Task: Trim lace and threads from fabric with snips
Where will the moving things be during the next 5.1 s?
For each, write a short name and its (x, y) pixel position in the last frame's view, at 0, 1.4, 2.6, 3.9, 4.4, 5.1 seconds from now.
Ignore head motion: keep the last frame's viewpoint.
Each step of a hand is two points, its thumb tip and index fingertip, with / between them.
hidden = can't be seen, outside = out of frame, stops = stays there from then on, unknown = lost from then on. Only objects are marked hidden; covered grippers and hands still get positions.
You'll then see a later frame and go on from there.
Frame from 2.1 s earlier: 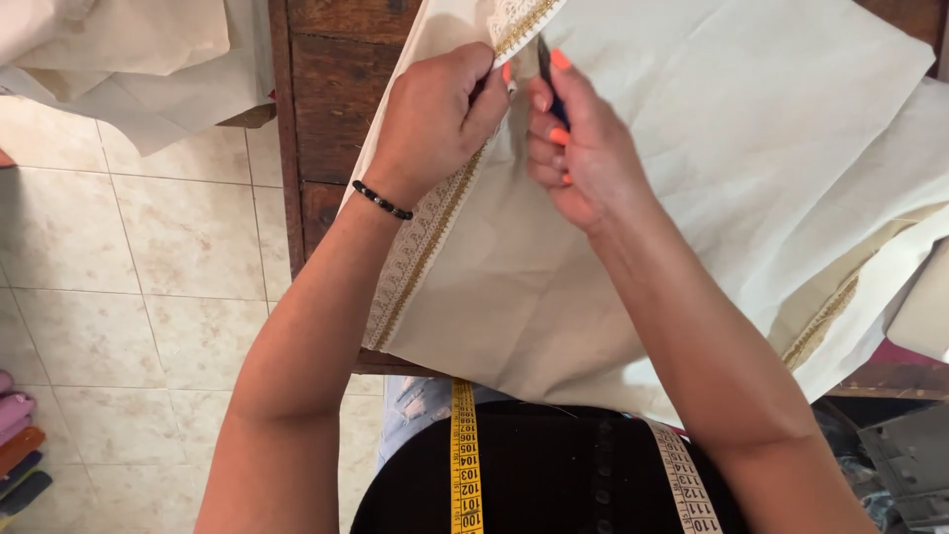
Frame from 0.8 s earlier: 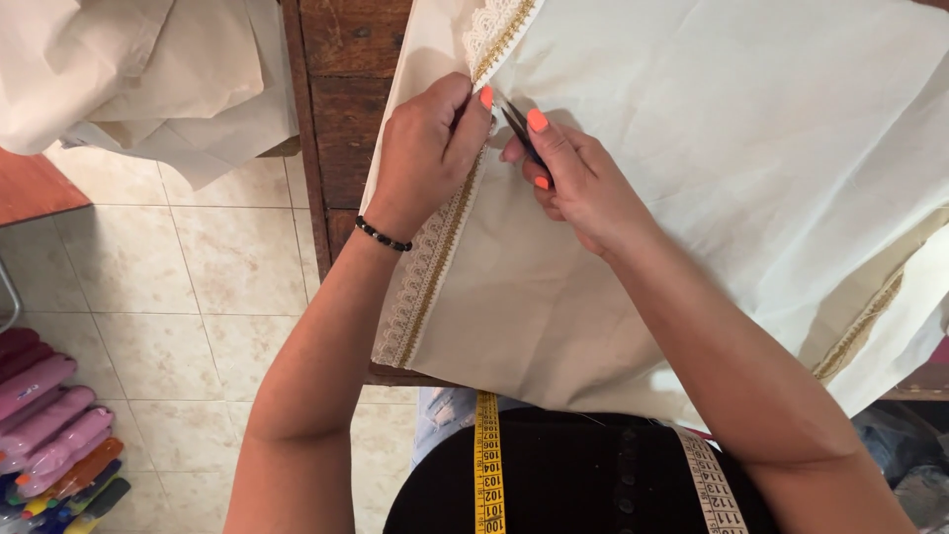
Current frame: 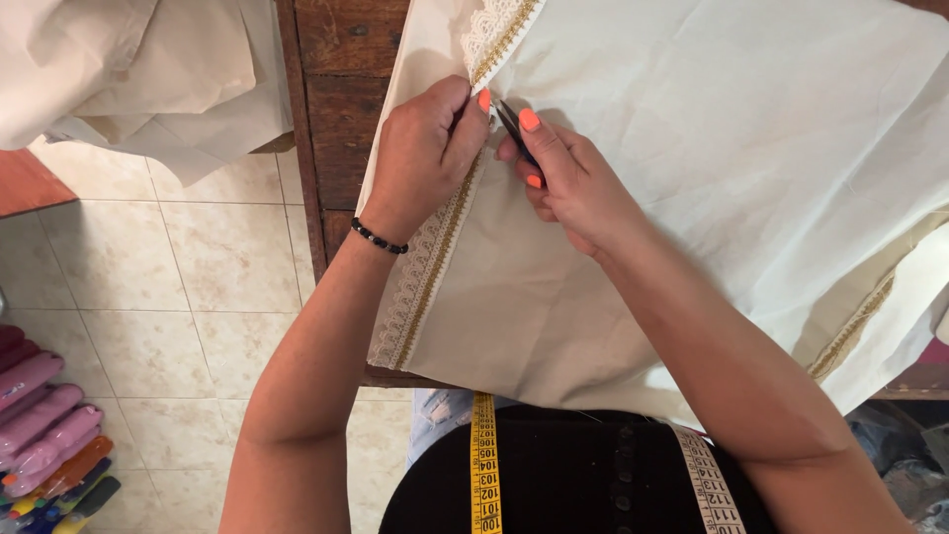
blue-handled thread snips: (517, 136) (512, 128) (542, 119) (513, 145) (511, 144) (499, 132)
right hand: (527, 109)/(505, 162) (511, 101)/(512, 149) (565, 101)/(523, 147) (519, 110)/(503, 170) (515, 107)/(501, 170) (499, 102)/(505, 156)

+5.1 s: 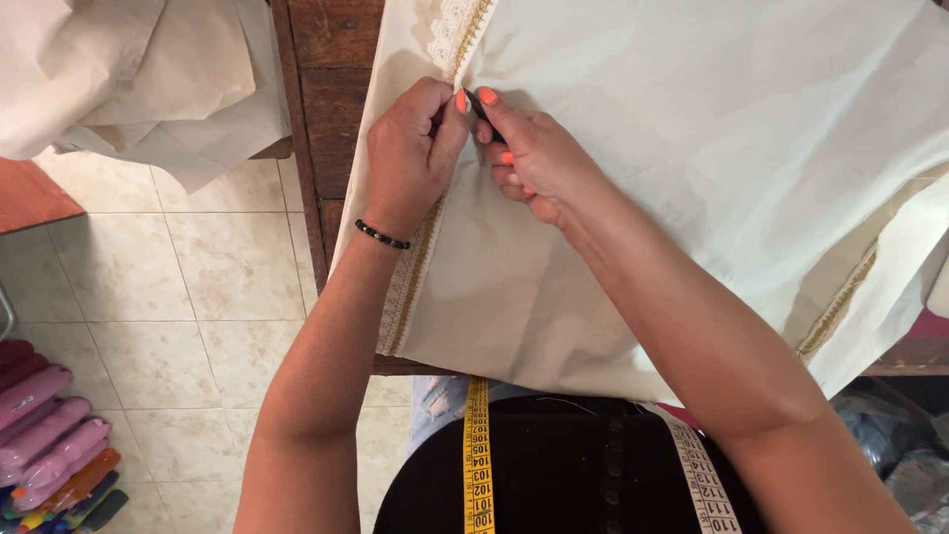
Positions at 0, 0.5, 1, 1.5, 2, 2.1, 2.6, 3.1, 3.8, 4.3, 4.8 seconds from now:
cream fabric with lace and gold trim: (635, 175) (667, 169) (614, 163) (607, 123) (670, 144) (717, 206) (569, 224) (592, 207) (620, 234) (597, 224) (603, 236)
blue-handled thread snips: (483, 116) (548, 130) outside outside outside outside (724, 363) (793, 378) (684, 166) (725, 221) (684, 217)
left hand: (460, 98)/(449, 130) (438, 67)/(422, 91) (491, 293)/(449, 234) (426, 202)/(396, 112) (500, 339)/(510, 321) (459, 342)/(482, 314) (401, 330)/(420, 349) (431, 318)/(439, 309) (641, 205)/(641, 178) (627, 166)/(617, 180) (644, 173)/(639, 181)
right hand: (482, 86)/(490, 140) (516, 160)/(556, 123) (786, 4)/outside outside outside outside (706, 344)/(720, 343) (773, 342)/(793, 351) (680, 177)/(687, 161) (702, 215)/(704, 215) (666, 222)/(675, 203)

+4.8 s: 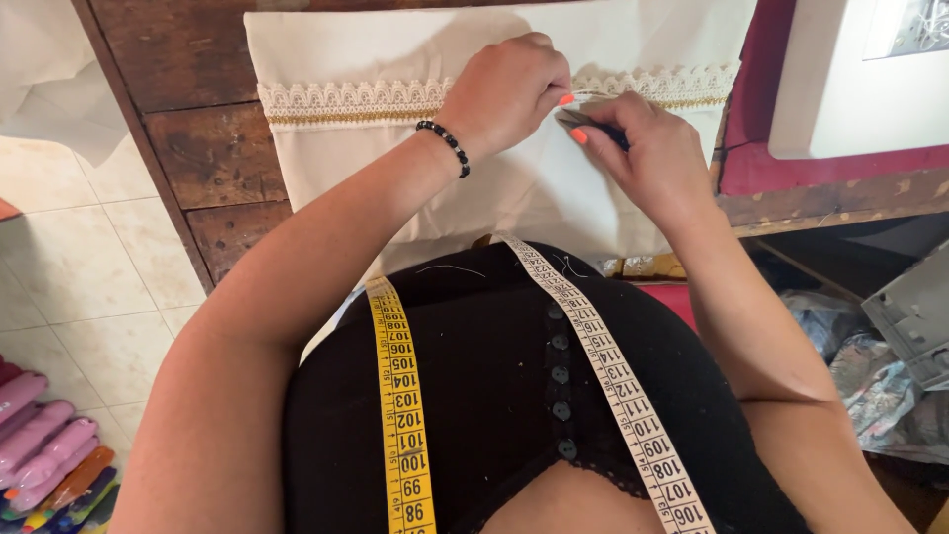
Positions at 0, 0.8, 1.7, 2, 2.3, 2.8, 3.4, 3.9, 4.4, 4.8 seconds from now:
blue-handled thread snips: (601, 129) (601, 115) (608, 112) (604, 113) (604, 115) (603, 115) (598, 123) (611, 107) (603, 128) (599, 122)
left hand: (558, 87)/(555, 97) (562, 87)/(560, 95) (563, 87)/(557, 97) (562, 89)/(557, 97) (563, 87)/(556, 97) (563, 88)/(558, 99) (560, 83)/(550, 92) (564, 125)/(541, 90) (531, 97)/(544, 102) (534, 97)/(544, 99)
right hand: (582, 136)/(590, 115) (579, 122)/(594, 115) (588, 118)/(605, 124) (583, 120)/(602, 124) (582, 121)/(604, 125) (582, 118)/(600, 124) (576, 127)/(595, 120) (590, 110)/(610, 105) (582, 135)/(600, 126) (578, 130)/(598, 123)

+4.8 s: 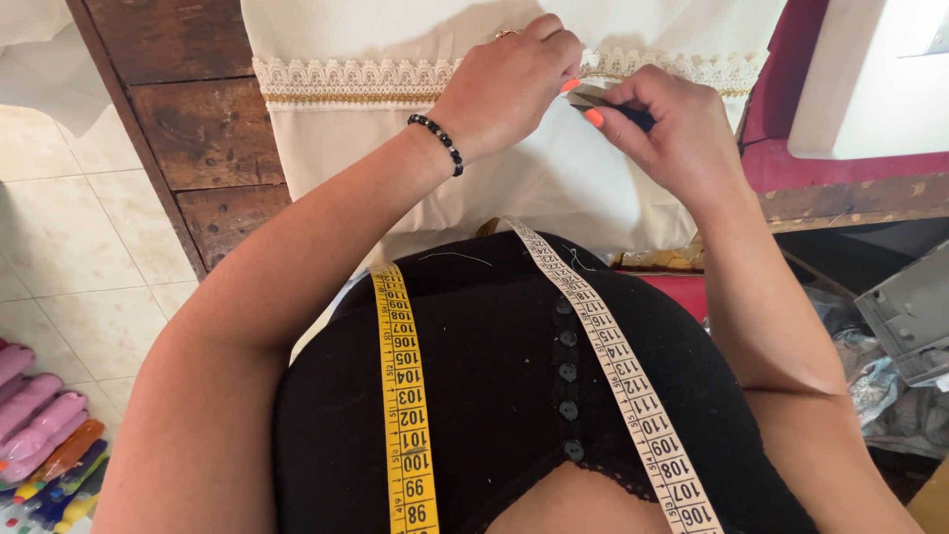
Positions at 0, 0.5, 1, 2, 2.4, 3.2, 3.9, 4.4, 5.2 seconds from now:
right hand: (593, 116)/(614, 109) (588, 112)/(610, 108) (579, 119)/(591, 114) (583, 107)/(606, 108) (581, 111)/(604, 105) (584, 112)/(602, 108) (581, 116)/(598, 110) (586, 111)/(605, 107) (581, 103)/(611, 114)

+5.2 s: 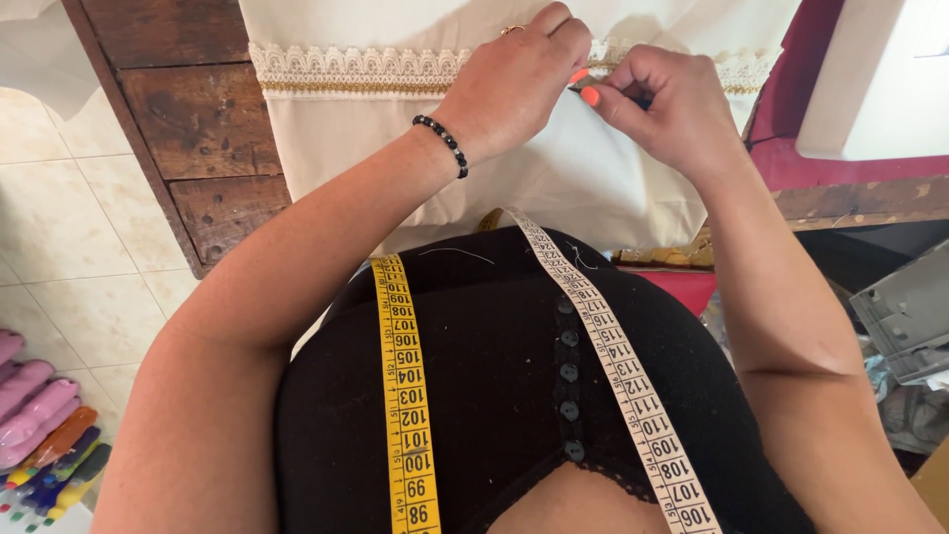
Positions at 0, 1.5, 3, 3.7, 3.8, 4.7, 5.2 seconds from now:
cream fabric with lace and gold trim: (526, 156) (527, 158) (537, 101) (534, 155) (531, 155) (537, 161) (536, 166)
blue-handled thread snips: (615, 93) (612, 100) (593, 82) (597, 70) (639, 87) (598, 109) (599, 108)
left hand: (548, 70)/(562, 69) (555, 65)/(559, 63) (537, 169)/(575, 140) (551, 99)/(545, 91) (549, 96)/(541, 97) (553, 86)/(541, 89) (549, 88)/(538, 93)
right hand: (586, 95)/(617, 107) (585, 106)/(605, 105) (580, 85)/(597, 76) (571, 83)/(594, 61) (614, 97)/(636, 76) (582, 119)/(596, 119) (583, 117)/(598, 122)

